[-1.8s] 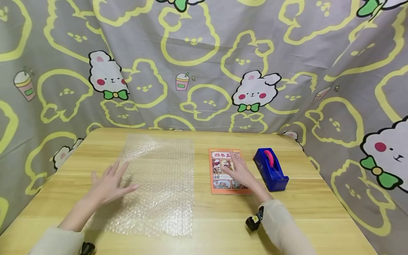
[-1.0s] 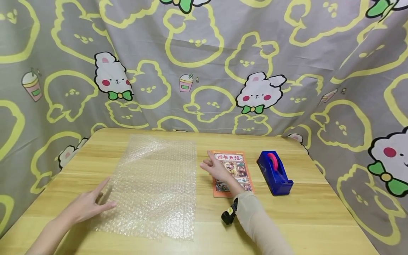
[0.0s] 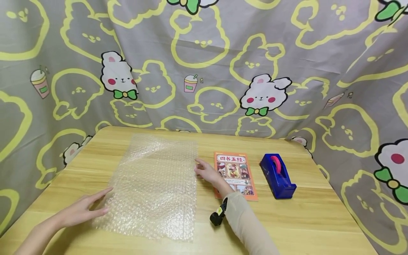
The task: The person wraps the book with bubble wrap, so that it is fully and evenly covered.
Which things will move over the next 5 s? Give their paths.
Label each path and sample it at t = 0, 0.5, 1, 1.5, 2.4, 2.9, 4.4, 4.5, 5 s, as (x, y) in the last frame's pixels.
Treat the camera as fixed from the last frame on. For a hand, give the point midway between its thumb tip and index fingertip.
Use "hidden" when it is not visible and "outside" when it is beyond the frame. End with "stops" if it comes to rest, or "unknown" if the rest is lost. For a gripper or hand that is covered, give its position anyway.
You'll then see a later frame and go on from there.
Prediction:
left hand: (108, 199) (108, 195) (112, 198) (112, 194) (111, 195) (111, 195) (113, 192) (118, 189) (145, 180)
right hand: (195, 164) (193, 169) (194, 169) (195, 173) (195, 178) (196, 182) (194, 179) (194, 179) (197, 180)

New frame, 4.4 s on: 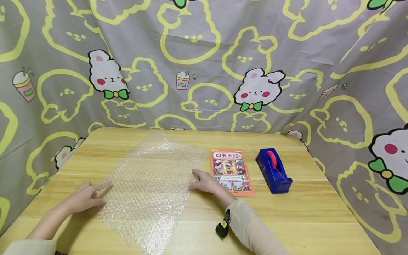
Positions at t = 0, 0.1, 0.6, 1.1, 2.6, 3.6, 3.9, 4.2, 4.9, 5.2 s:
left hand: (107, 195) (112, 192) (139, 181) (159, 180) (199, 180) (214, 184) (213, 186) (214, 185) (224, 178) (218, 175)
right hand: (189, 178) (189, 178) (192, 179) (206, 177) (235, 178) (243, 179) stops

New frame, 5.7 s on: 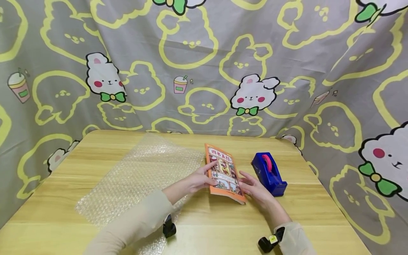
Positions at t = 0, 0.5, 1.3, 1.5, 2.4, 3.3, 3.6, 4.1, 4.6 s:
orange illustrated book: (224, 172) (224, 169) (208, 172) (204, 171) (181, 171) (161, 175) (155, 176) (152, 179) (151, 178)
left hand: (218, 173) (212, 170) (192, 177) (186, 178) (162, 179) (141, 182) (135, 184) (130, 189) (129, 189)
right hand: (241, 178) (239, 175) (227, 176) (222, 176) (199, 173) (178, 175) (171, 176) (166, 179) (165, 179)

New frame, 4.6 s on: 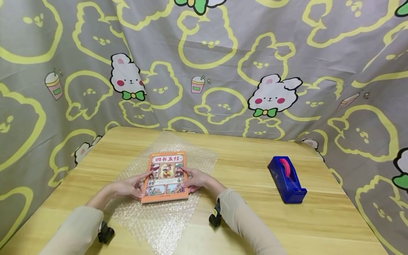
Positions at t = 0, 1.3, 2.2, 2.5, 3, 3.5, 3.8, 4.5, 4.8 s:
right hand: (180, 177) (178, 179) (183, 181) (188, 187) (185, 205) (182, 210) (174, 197) (163, 196) (162, 195)

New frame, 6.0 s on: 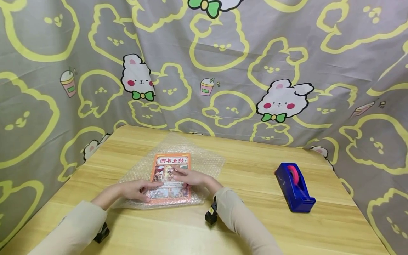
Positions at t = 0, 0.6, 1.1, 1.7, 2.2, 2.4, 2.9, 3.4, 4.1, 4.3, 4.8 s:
right hand: (173, 172) (191, 155) (199, 147) (192, 140) (189, 134) (187, 131) (175, 133) (174, 155) (174, 159) (177, 155) (187, 150)

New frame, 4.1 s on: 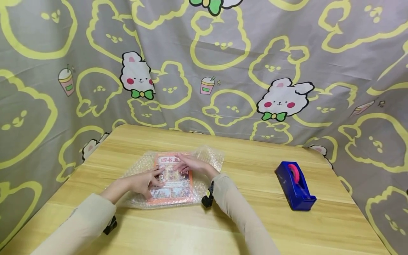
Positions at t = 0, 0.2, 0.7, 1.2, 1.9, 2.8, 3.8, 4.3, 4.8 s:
right hand: (175, 158) (177, 154) (188, 149) (195, 148) (208, 145) (217, 151) (194, 155) (182, 159) (174, 164)

